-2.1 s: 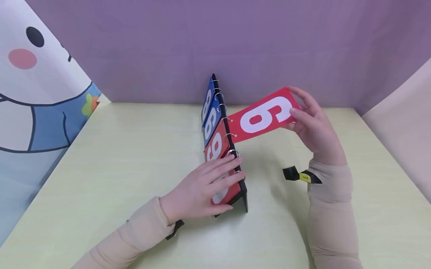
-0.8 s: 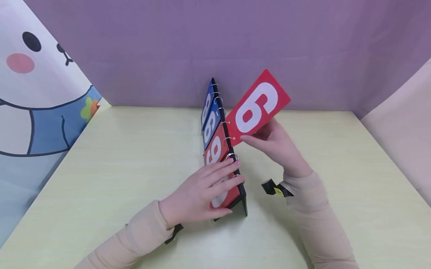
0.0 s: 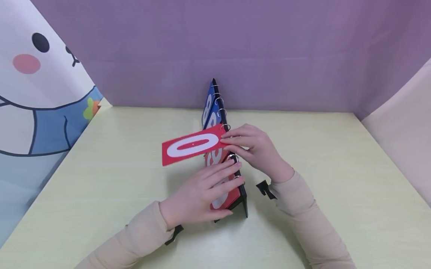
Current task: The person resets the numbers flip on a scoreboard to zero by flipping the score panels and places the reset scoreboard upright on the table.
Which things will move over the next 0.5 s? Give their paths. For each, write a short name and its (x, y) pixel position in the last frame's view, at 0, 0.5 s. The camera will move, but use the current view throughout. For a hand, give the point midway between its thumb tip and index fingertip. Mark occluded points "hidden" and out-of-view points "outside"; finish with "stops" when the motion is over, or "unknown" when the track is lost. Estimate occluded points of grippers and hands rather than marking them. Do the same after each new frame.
red 9/0 score card: (193, 145) (215, 151)

